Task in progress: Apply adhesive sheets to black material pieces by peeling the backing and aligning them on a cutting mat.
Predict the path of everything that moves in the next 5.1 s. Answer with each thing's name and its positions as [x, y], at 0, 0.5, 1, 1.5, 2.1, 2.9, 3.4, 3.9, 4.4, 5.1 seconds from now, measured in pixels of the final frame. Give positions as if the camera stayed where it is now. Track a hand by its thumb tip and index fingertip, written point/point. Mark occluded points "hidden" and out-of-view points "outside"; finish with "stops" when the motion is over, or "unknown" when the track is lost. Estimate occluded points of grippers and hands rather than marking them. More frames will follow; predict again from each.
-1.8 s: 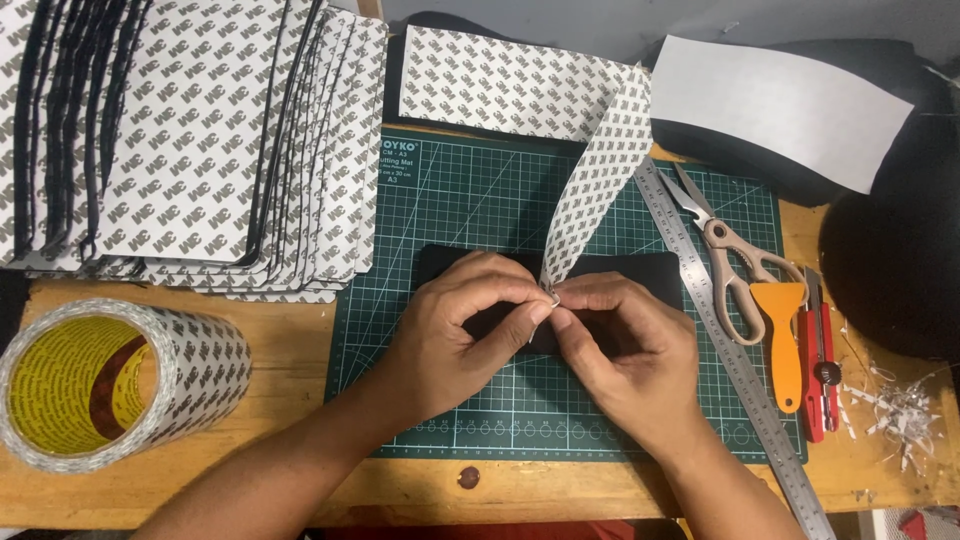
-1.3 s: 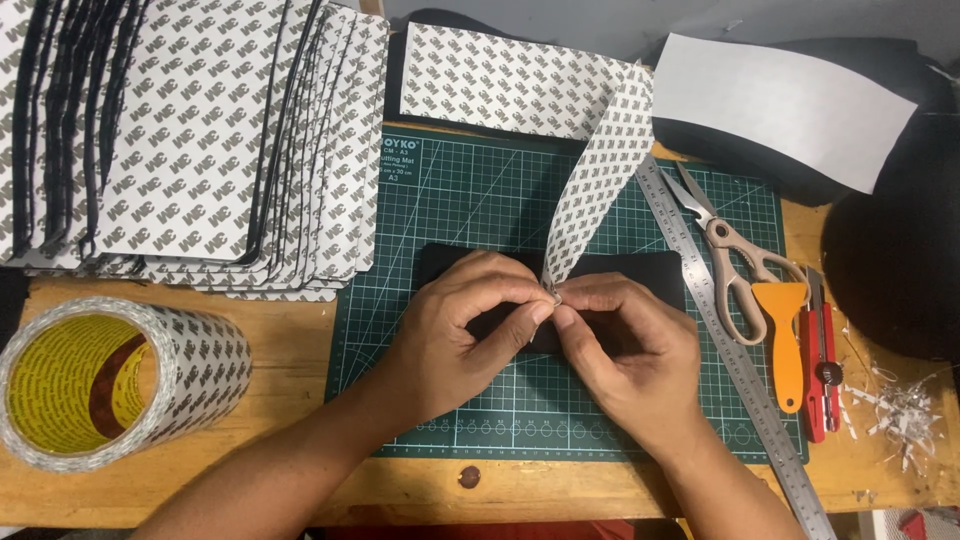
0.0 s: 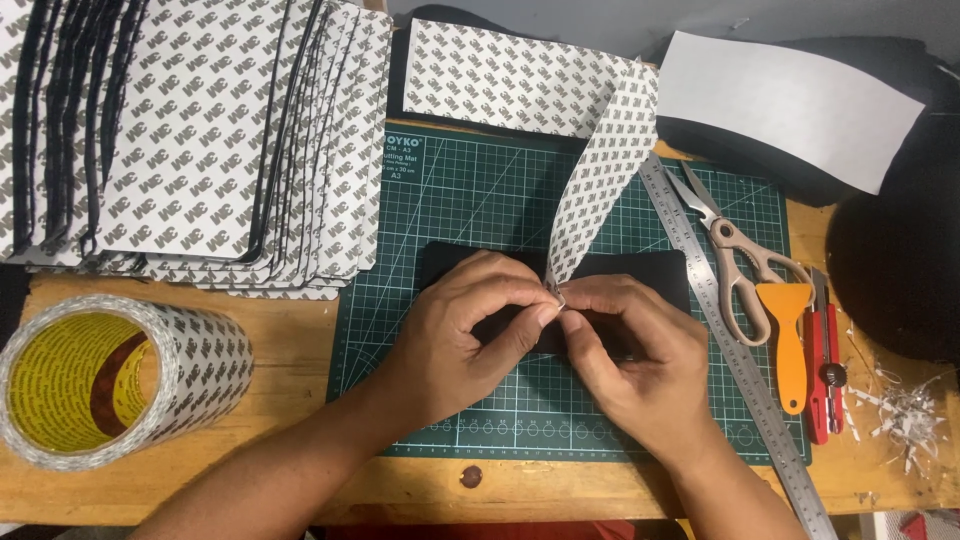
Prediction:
3M-printed adhesive sheet: [605, 177] [606, 176] [608, 174] [609, 175] [608, 175] [609, 175] [609, 177] [610, 176] [613, 177] [626, 200]
right hand: [566, 312]/[561, 306] [568, 319]/[569, 321] [573, 321]/[567, 319] [568, 322]/[569, 318] [575, 322]/[565, 314] [572, 319]/[563, 313] [574, 316]/[562, 318] [574, 315]/[564, 319] [587, 320]/[577, 323] [583, 311]/[582, 323]

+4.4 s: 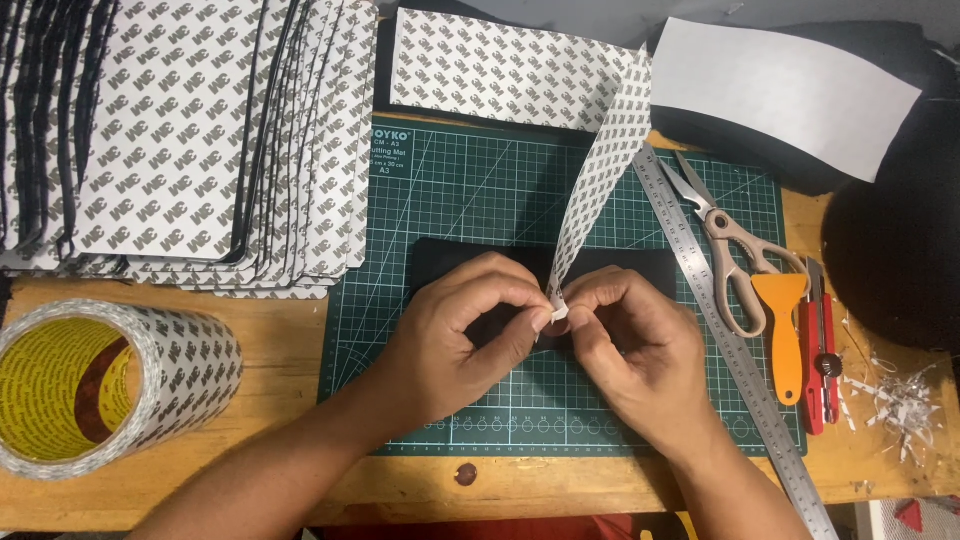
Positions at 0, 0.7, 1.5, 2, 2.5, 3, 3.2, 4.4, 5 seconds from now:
3M-printed adhesive sheet: [605, 171] [618, 195] [620, 200] [631, 187] [613, 191] [645, 186] [634, 191] [590, 244] [626, 201]
white backing paper: hidden hidden hidden hidden hidden hidden hidden [819, 198] outside
left hand: [546, 318]/[549, 314] [531, 301]/[546, 303] [543, 330]/[542, 304] [533, 306]/[536, 304] [516, 294]/[524, 289] [538, 321]/[543, 316] [531, 312]/[539, 312] [401, 241]/[393, 242] [345, 235]/[331, 230]
right hand: [580, 317]/[570, 320] [576, 308]/[575, 321] [570, 314]/[565, 319] [571, 309]/[570, 318] [584, 312]/[567, 293] [558, 320]/[564, 320] [571, 316]/[575, 315] [959, 193]/outside unknown

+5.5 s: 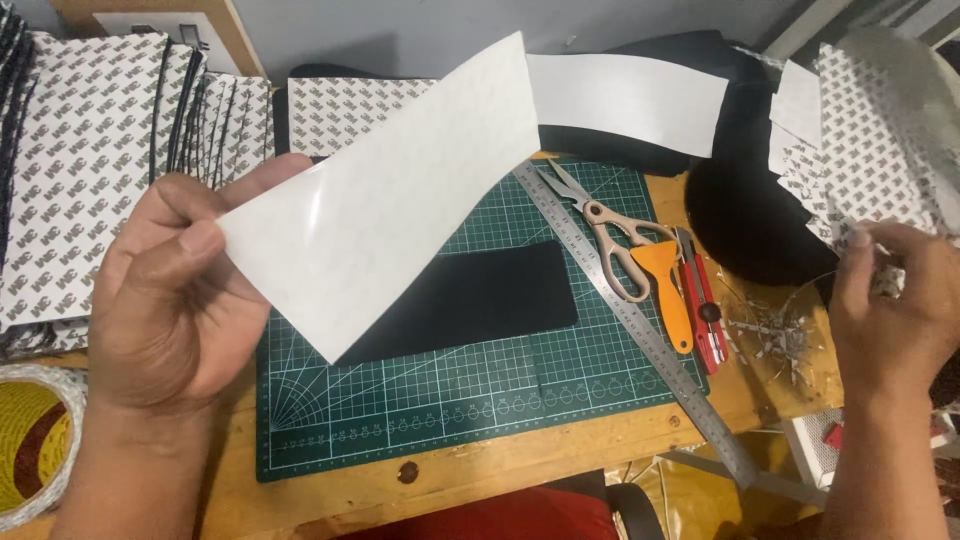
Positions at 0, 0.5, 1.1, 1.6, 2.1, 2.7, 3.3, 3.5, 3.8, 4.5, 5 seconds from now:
3M-printed adhesive sheet: [398, 202] [414, 235] [443, 261] [477, 267] [478, 277] [454, 287] [454, 278] [460, 269] [479, 271] [444, 266] [449, 282]
white backing paper: [867, 150] [844, 153] [844, 153] [844, 153] [844, 153] [844, 153] [844, 153] hidden hidden hidden hidden
left hand: [217, 241]/[206, 237] [248, 271]/[241, 262] [263, 301]/[267, 299] [323, 399]/[331, 384] [299, 387]/[311, 368] [300, 389]/[291, 357] [299, 369]/[288, 343] [301, 356]/[276, 328] [296, 345]/[253, 293] [287, 338]/[283, 330] [308, 344]/[306, 344]
right hand: [879, 236]/[874, 229] [701, 197]/[679, 175] [637, 149]/[612, 156] [663, 139]/[634, 166] [657, 236]/[656, 200] [616, 312]/[633, 245] [606, 317]/[639, 255] [610, 307]/[654, 255] [640, 294]/[709, 258] [603, 297]/[608, 284] [591, 302]/[590, 302]

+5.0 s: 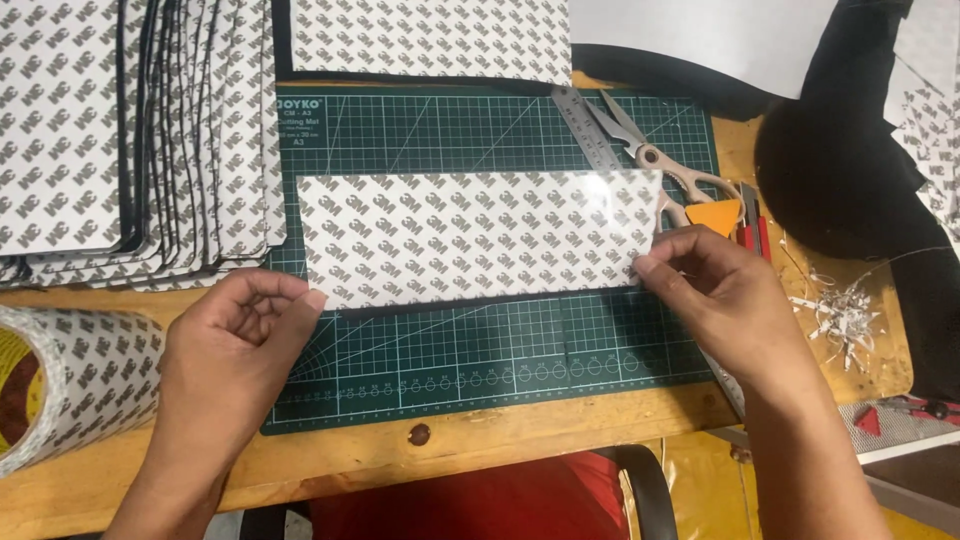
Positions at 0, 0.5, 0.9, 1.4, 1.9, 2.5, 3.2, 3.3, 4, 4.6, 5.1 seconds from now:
3M-printed adhesive sheet: [480, 237] [473, 241] [470, 244] [461, 242] [461, 228] [469, 236] stops
right hand: [641, 271]/[639, 270] [625, 268]/[630, 266] [619, 271]/[624, 268] [625, 266]/[629, 260] [632, 257]/[633, 254] [628, 265]/[629, 262] [627, 271]/[627, 265] stops

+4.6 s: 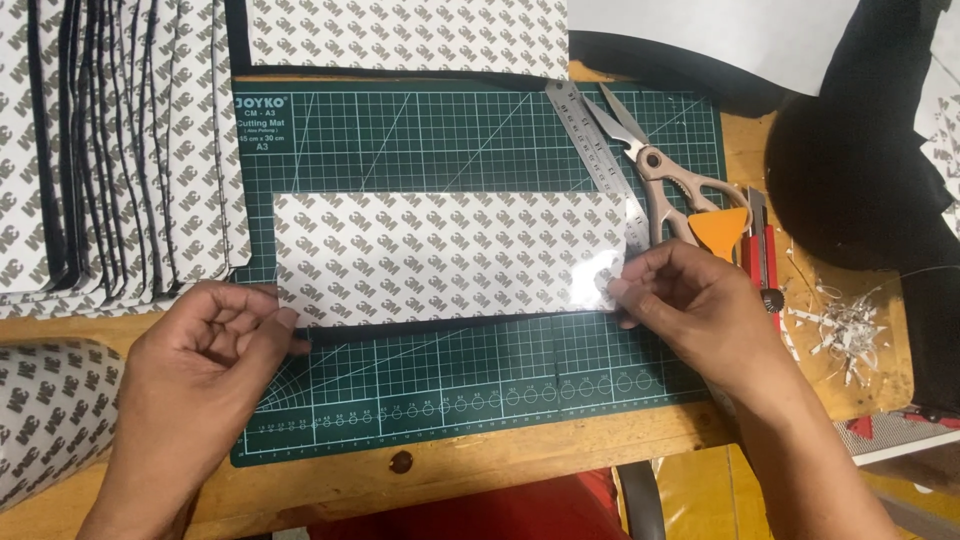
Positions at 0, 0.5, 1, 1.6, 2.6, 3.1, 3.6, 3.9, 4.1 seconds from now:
left hand: [287, 324]/[285, 316] [290, 322]/[286, 316] [289, 319]/[283, 315] [291, 322]/[287, 321] [298, 336]/[289, 343] stops

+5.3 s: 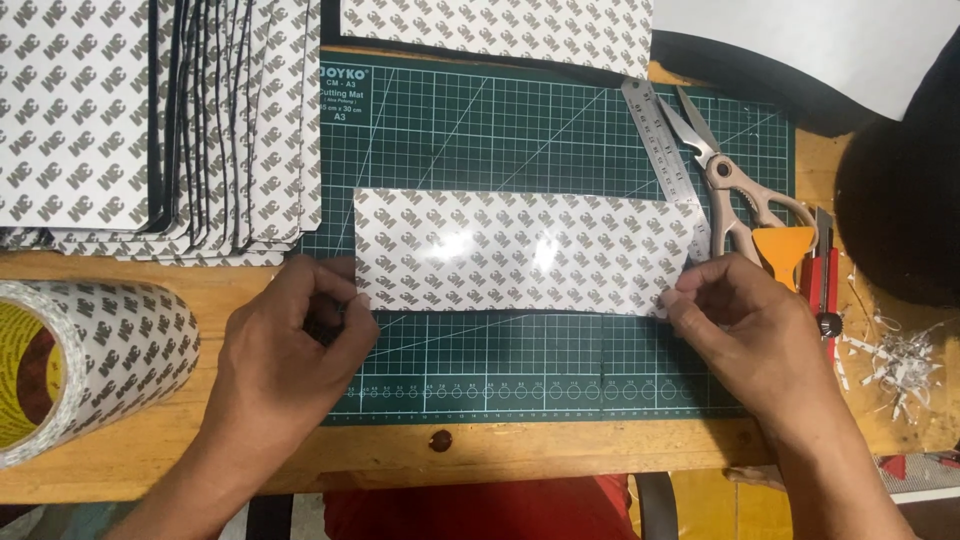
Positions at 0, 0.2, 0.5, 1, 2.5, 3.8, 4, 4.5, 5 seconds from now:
3M-printed adhesive sheet: [522, 252] [522, 252] [525, 250] [525, 245] [521, 243] [516, 250] [512, 249] [501, 248] [498, 247]
left hand: [363, 308]/[353, 309] [361, 309]/[356, 308] [359, 305]/[352, 303] [358, 300]/[348, 299] [345, 296]/[332, 297] [359, 303]/[346, 304] [359, 300]/[346, 307] [350, 299]/[340, 297] [350, 296]/[337, 299]
right hand: [669, 304]/[676, 299] [673, 301]/[680, 292] [677, 302]/[685, 291] [681, 288]/[689, 280] [683, 299]/[696, 295] [666, 296]/[670, 290] stops

